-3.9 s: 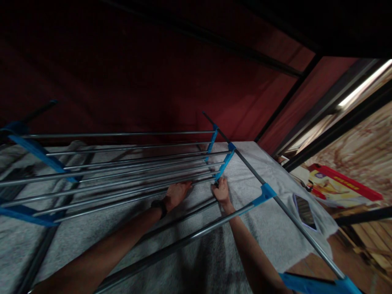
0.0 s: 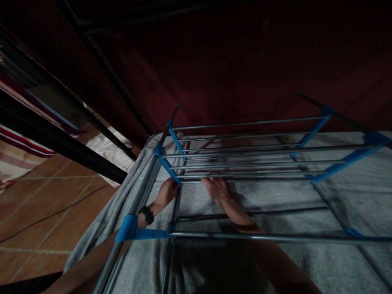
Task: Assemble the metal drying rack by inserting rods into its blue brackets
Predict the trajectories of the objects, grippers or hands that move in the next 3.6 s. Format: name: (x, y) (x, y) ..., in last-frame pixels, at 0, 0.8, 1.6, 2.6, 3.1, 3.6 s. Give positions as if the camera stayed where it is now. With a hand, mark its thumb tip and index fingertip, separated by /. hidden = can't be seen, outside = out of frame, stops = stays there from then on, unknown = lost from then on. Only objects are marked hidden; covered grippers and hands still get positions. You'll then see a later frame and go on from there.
left hand: (177, 185)/(179, 185) (181, 187)/(182, 183) (184, 188)/(184, 186) stops

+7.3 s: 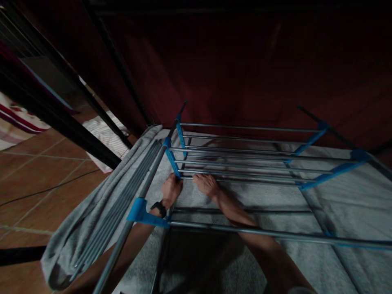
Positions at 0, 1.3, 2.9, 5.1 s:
thin metal rod: (236, 180) (241, 182) hidden (232, 188)
left hand: (181, 180)/(180, 178) (270, 197)/(274, 200) unknown
right hand: (194, 180)/(194, 181) (304, 192)/(302, 185) (298, 192)/(294, 187) (287, 196)/(294, 191)

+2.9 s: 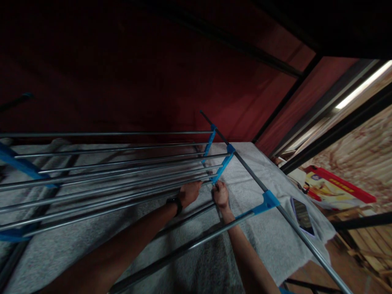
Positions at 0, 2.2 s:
right hand: (216, 188)/(213, 184) (207, 196)/(212, 188)

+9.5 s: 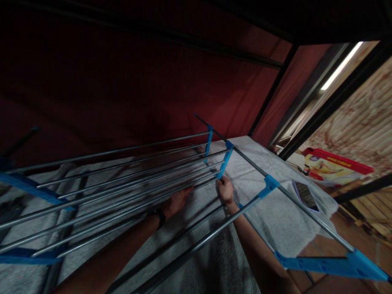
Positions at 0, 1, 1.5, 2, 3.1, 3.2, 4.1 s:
thin metal rod: (164, 203) (163, 203) (157, 207) (158, 210) (160, 211) stops
left hand: (191, 197)/(194, 190) (192, 197)/(194, 192) (190, 199)/(196, 192) (186, 204)/(191, 200) unknown

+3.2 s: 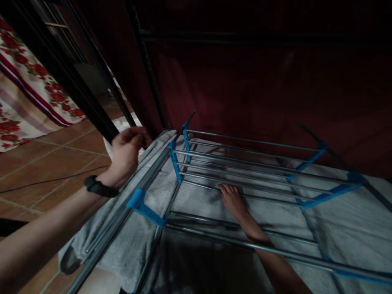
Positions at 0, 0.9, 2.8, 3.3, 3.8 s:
left hand: (145, 134)/(144, 133) (184, 184)/(181, 180) (188, 183)/(182, 177) unknown
right hand: (223, 195)/(216, 187) (216, 192)/(211, 189) (213, 190)/(210, 186) (255, 203)/(248, 192) (305, 222)/(311, 212)

